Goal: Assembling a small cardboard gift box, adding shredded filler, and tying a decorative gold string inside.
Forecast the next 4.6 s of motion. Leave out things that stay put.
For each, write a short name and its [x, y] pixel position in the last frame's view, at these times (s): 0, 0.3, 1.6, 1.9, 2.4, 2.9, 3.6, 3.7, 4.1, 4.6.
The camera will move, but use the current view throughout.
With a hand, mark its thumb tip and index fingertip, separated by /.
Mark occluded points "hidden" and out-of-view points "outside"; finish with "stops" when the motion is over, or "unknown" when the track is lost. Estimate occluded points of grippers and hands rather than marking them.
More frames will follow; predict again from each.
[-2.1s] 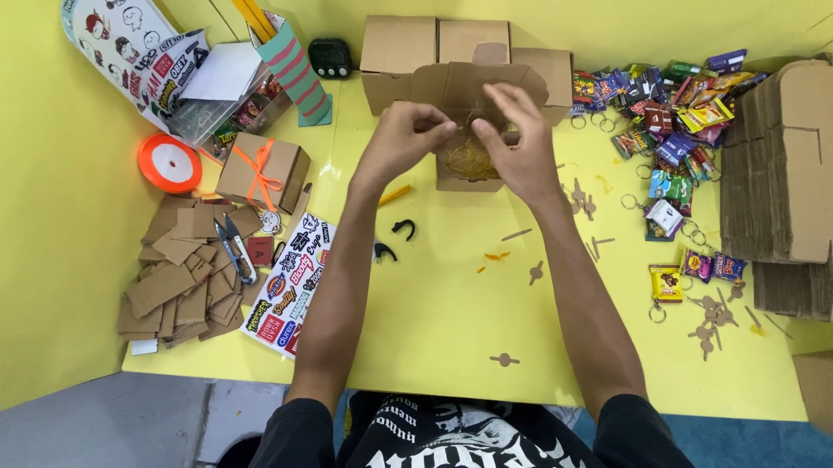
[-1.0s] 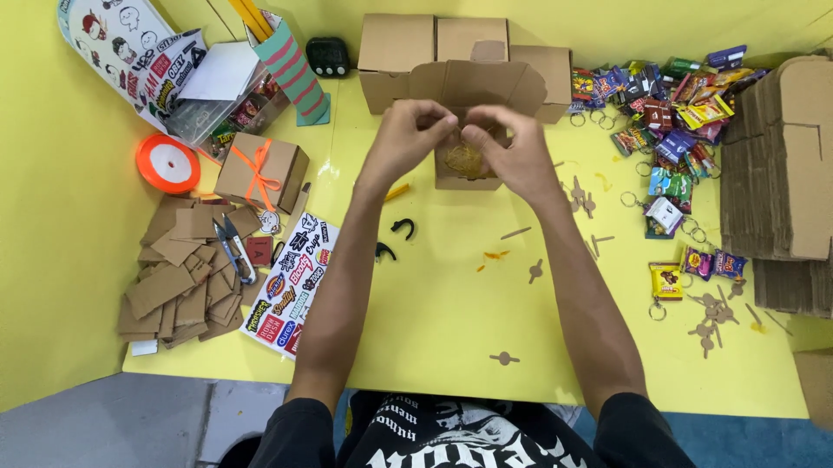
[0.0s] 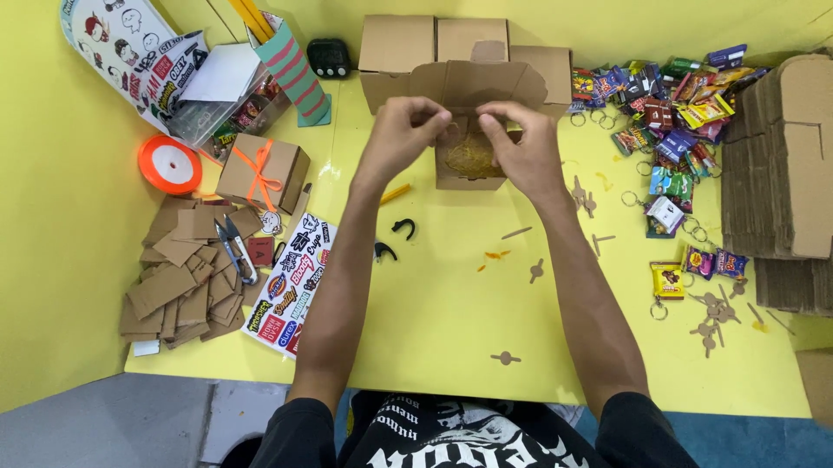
thin gold string: [466, 121] [464, 128] [459, 124] [459, 115] [465, 128] [452, 121] [465, 127] [462, 126] [447, 110] [469, 136]
left hand: [449, 117]/[453, 117] [457, 121]/[461, 119] [437, 111]/[441, 113] [430, 102]/[433, 107] [459, 118]/[462, 127] [425, 99]/[428, 107] [460, 122]/[464, 120] [456, 117]/[461, 117] [409, 89]/[415, 98] [395, 93]/[402, 98]
right hand: [482, 119]/[474, 112] [475, 130]/[467, 132] [484, 133]/[480, 136] [484, 130]/[488, 125] [468, 135]/[467, 143] [473, 133]/[476, 144] [469, 131]/[466, 134] [469, 132]/[468, 134] [483, 124]/[483, 132] [478, 136]/[480, 137]

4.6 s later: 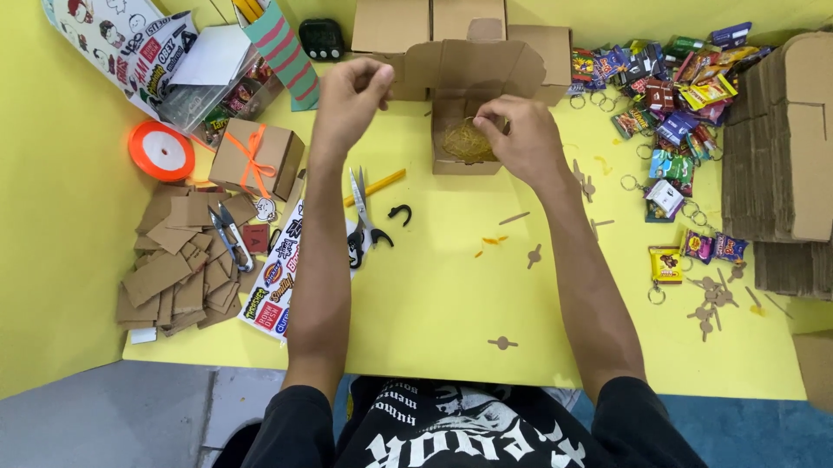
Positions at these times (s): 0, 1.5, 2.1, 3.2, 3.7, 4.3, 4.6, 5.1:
thin gold string: [466, 120] [476, 117] [476, 99] [471, 108] [467, 120] [455, 125] stops
left hand: [389, 75]/[396, 80] [489, 226]/[505, 226] [466, 109]/[476, 106] [464, 110]/[468, 116] [452, 147]/[453, 151] [442, 136]/[441, 148] [447, 132]/[449, 132] [450, 147]/[449, 149]
right hand: [475, 120]/[477, 120] [489, 108]/[483, 110] [489, 91]/[476, 94] [479, 100]/[470, 106] [483, 99]/[474, 104] [485, 100]/[485, 84] [446, 130]/[438, 117] [461, 113]/[459, 121]

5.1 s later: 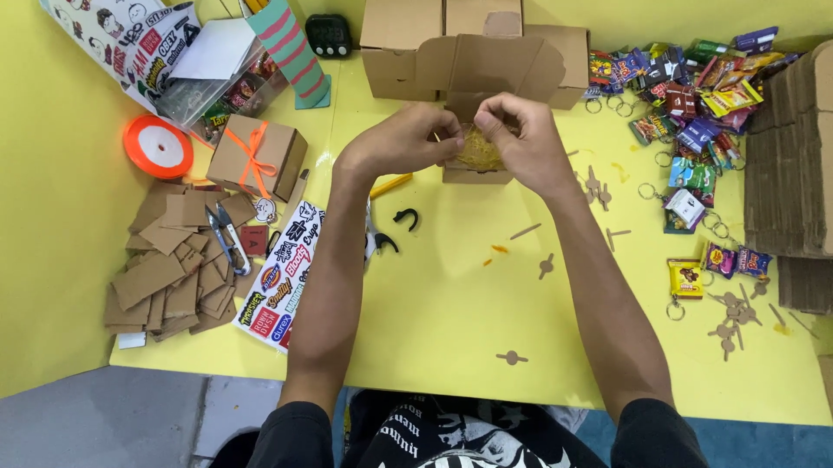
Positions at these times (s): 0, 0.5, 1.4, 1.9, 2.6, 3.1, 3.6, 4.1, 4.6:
thin gold string: [469, 130] [481, 119] [467, 107] [474, 124] [468, 127] [473, 117] [469, 112] [473, 119] [491, 112]
left hand: [463, 148]/[461, 150] [455, 114]/[470, 118] [447, 113]/[447, 124] [469, 121]/[461, 140] [468, 125]/[461, 143] [455, 112]/[445, 134] [467, 112]/[465, 127] [462, 108]/[462, 119] [488, 114]/[494, 113]
right hand: [476, 113]/[473, 121] [495, 98]/[493, 111] [499, 104]/[486, 96] [477, 121]/[476, 128] [464, 129]/[464, 132] [492, 107]/[492, 119] [464, 124]/[462, 101] [483, 115]/[478, 124] [493, 102]/[489, 110]

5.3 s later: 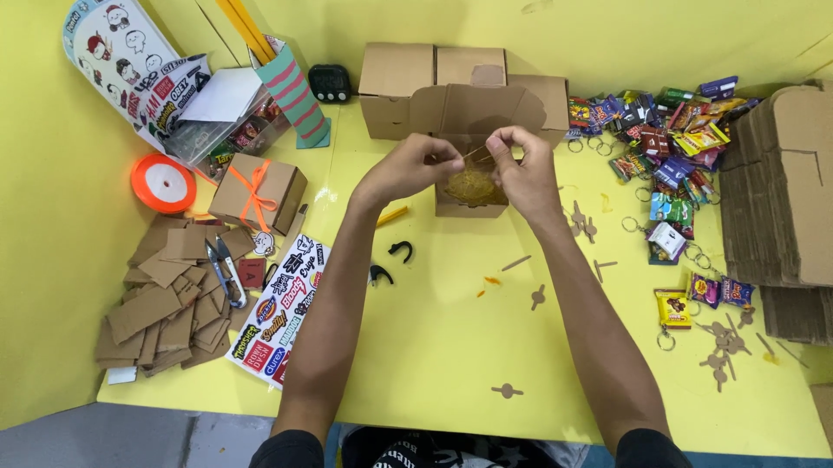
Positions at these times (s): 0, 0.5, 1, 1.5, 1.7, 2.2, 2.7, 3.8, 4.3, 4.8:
thin gold string: [475, 152] [462, 156] [468, 148] [462, 162] [466, 154] [474, 153] [459, 157] [461, 163] [462, 160] [464, 157]
left hand: [460, 168]/[465, 170] [457, 159]/[464, 166] [446, 158]/[452, 161] [453, 165]/[457, 167] [450, 163]/[452, 164] [478, 160]/[483, 145] [448, 154]/[451, 164] [455, 163]/[455, 178] [450, 158]/[452, 168] [453, 164]/[455, 169]
right hand: [493, 136]/[487, 141] [464, 156]/[459, 146] [493, 145]/[486, 135] [468, 160]/[464, 162] [481, 144]/[476, 149] [478, 144]/[472, 148] [482, 147]/[478, 128] [463, 164]/[459, 164] [466, 153]/[471, 125] [474, 146]/[471, 154]

